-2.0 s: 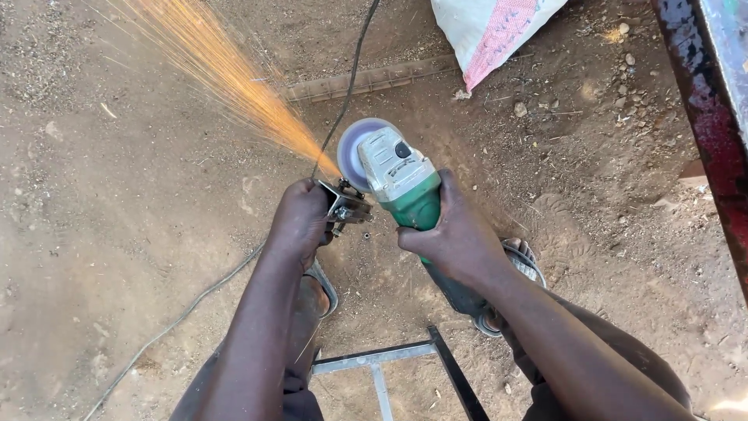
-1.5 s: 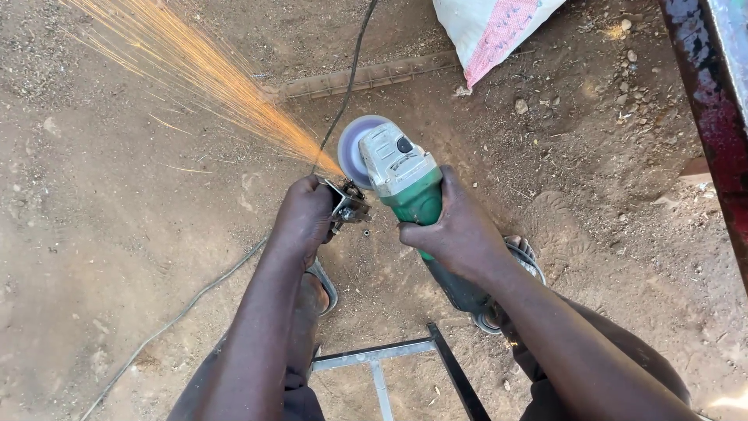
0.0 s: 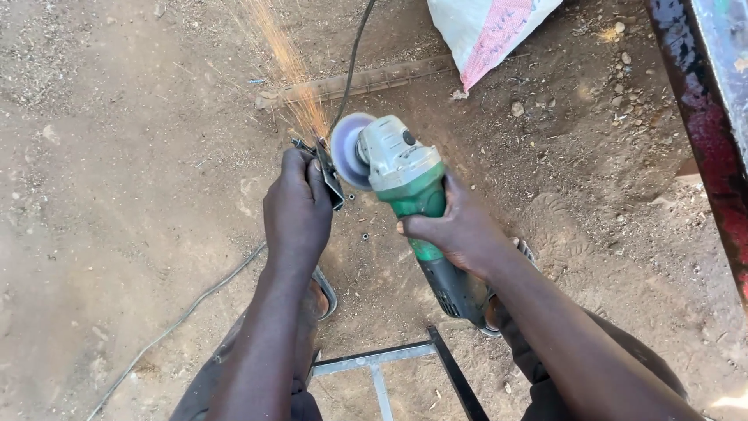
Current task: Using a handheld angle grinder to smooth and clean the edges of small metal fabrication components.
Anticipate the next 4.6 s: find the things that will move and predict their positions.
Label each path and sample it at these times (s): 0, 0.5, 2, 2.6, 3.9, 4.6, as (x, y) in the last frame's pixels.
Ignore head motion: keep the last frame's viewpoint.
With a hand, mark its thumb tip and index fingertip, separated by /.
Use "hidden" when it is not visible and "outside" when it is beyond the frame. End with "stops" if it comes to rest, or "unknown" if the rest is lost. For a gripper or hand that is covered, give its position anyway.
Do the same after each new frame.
welded metal bracket with bolts: (325, 174) (323, 172) (349, 185) (334, 181) (315, 169) (319, 172)
left hand: (308, 162)/(314, 169) (316, 165)/(316, 172) (342, 180)/(337, 186) (321, 178)/(317, 171) (313, 176)/(312, 167) (306, 173)/(302, 165)
right hand: (402, 235)/(411, 186) (407, 231)/(416, 188) (409, 222)/(425, 180) (411, 226)/(427, 179) (407, 233)/(418, 183) (398, 229)/(416, 185)

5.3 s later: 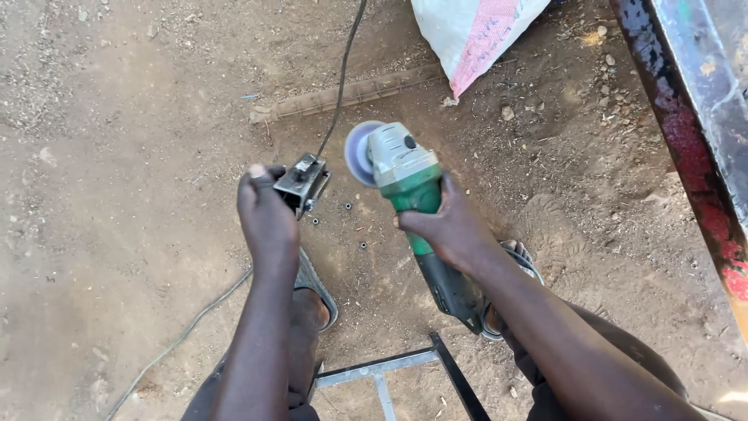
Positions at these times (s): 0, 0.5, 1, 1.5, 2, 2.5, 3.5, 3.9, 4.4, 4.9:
green angle grinder: (418, 203) (439, 186) (438, 185) (440, 184) (429, 187) (422, 192) stops
welded metal bracket with bolts: (303, 184) (315, 180) (317, 157) (316, 178) (349, 195) (348, 201) (358, 215) (352, 212) stops
left hand: (263, 169)/(281, 174) (300, 179)/(309, 183) (312, 185)/(313, 162) (301, 190)/(306, 166) (349, 206)/(352, 170) (359, 201)/(357, 173) (364, 226)/(365, 190) (359, 215)/(360, 184) (362, 219)/(362, 188) (365, 217)/(364, 182)
right hand: (399, 226)/(416, 188) (415, 204)/(436, 168) (410, 198)/(436, 166) (407, 195)/(435, 164) (408, 211)/(433, 163) (401, 215)/(426, 170) (405, 219)/(424, 170) stops

